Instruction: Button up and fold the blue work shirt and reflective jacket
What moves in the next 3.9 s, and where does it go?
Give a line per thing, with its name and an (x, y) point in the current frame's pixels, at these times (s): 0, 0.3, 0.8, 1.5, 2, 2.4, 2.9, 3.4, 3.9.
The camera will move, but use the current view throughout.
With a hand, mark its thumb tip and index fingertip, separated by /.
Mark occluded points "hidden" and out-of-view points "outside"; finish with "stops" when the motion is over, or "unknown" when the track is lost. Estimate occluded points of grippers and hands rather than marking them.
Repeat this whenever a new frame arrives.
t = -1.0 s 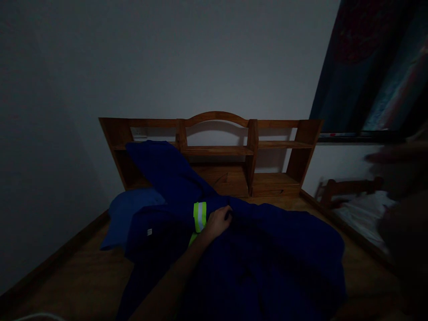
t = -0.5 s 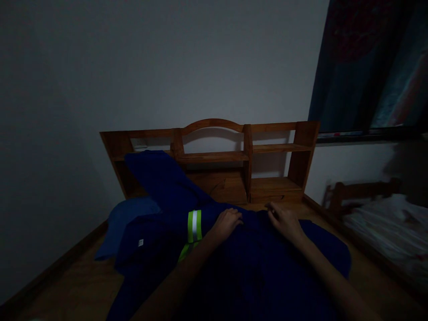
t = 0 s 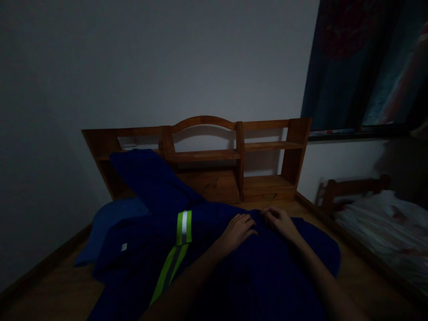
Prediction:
dark blue jacket with reflective stripes: (214, 250) (211, 254) (208, 256) (200, 258) (199, 256) (198, 255) (197, 258) stops
left hand: (258, 233)/(258, 227) (248, 223)/(254, 223) (242, 238)/(250, 238) (228, 238)/(238, 231) (224, 227)/(227, 221) (224, 227)/(229, 222) (224, 226)/(228, 220) (223, 228)/(229, 224) (224, 229)/(232, 221)
right hand: (266, 211)/(262, 213) (288, 208)/(294, 214) (276, 228)/(274, 223) (309, 211)/(314, 204) (238, 215)/(238, 212) (231, 230)/(230, 226) (232, 228)/(229, 228) (233, 227)/(230, 228) (233, 231)/(228, 225)

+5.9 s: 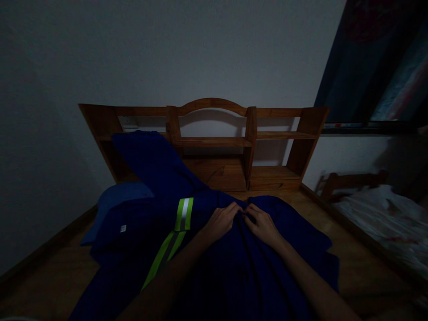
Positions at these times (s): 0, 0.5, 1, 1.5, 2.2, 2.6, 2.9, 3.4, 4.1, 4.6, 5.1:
left hand: (233, 216)/(243, 212) (234, 215)/(243, 211) (238, 214)/(243, 213) (240, 215)/(243, 213) (241, 213)/(242, 213) (241, 216)/(243, 214) (242, 217)/(243, 216) (211, 196)/(211, 194) (236, 211)/(242, 210) (236, 209)/(238, 209) (235, 209)/(237, 208)
right hand: (246, 216)/(242, 215) (248, 215)/(243, 215) (247, 216)/(243, 216) (247, 216)/(243, 215) (246, 217)/(243, 217) (247, 217)/(243, 217) (247, 217)/(243, 217) (266, 197)/(269, 201) (259, 208)/(264, 188) (254, 213)/(254, 193) (254, 212)/(253, 193)

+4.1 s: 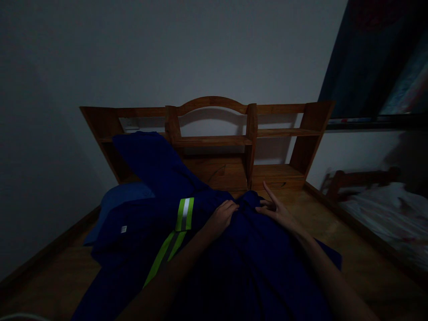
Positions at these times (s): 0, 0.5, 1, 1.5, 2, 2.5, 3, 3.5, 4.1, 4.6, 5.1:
left hand: (236, 211)/(243, 210) (236, 209)/(239, 209) (235, 209)/(237, 209) (235, 209)/(239, 207) (238, 215)/(241, 214) (241, 217)/(246, 215) (241, 219)/(251, 214) (241, 222)/(253, 215) (241, 221)/(249, 215) (241, 221)/(247, 216) (237, 214)/(244, 211)
right hand: (259, 208)/(265, 188) (255, 213)/(255, 193) stops

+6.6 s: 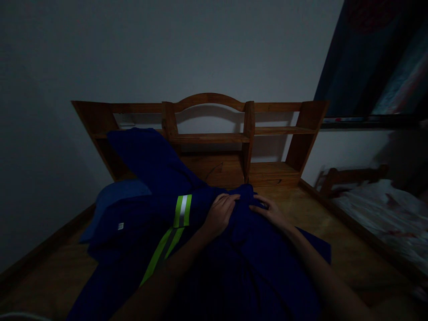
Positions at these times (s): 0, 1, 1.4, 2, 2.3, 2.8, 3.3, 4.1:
left hand: (232, 204)/(241, 197) (239, 212)/(244, 206) (240, 209)/(243, 206) (241, 212)/(244, 208) (242, 213)/(243, 212) (241, 212)/(245, 202) (237, 206)/(240, 203) (159, 188)/(154, 182)
right hand: (252, 207)/(250, 199) (248, 209)/(245, 210) (247, 208)/(244, 205) (248, 207)/(245, 207) (248, 208)/(244, 207) (247, 211)/(245, 212) (248, 208)/(247, 208) unknown

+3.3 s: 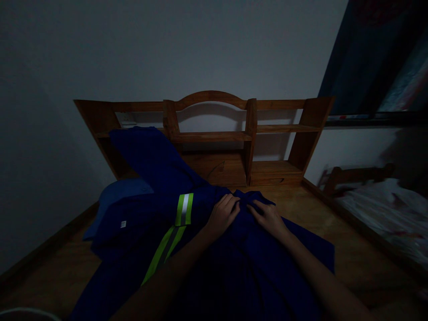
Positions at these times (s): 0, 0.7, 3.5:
dark blue jacket with reflective stripes: (211, 238) hidden (90, 230)
left hand: (239, 205)/(242, 202) (160, 187)/(156, 180) unknown

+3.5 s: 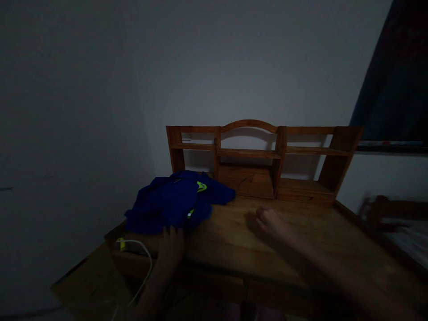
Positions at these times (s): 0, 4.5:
dark blue jacket with reflective stripes: (177, 202) (265, 228)
right hand: (259, 218)/(260, 220) (308, 261)/(294, 249)

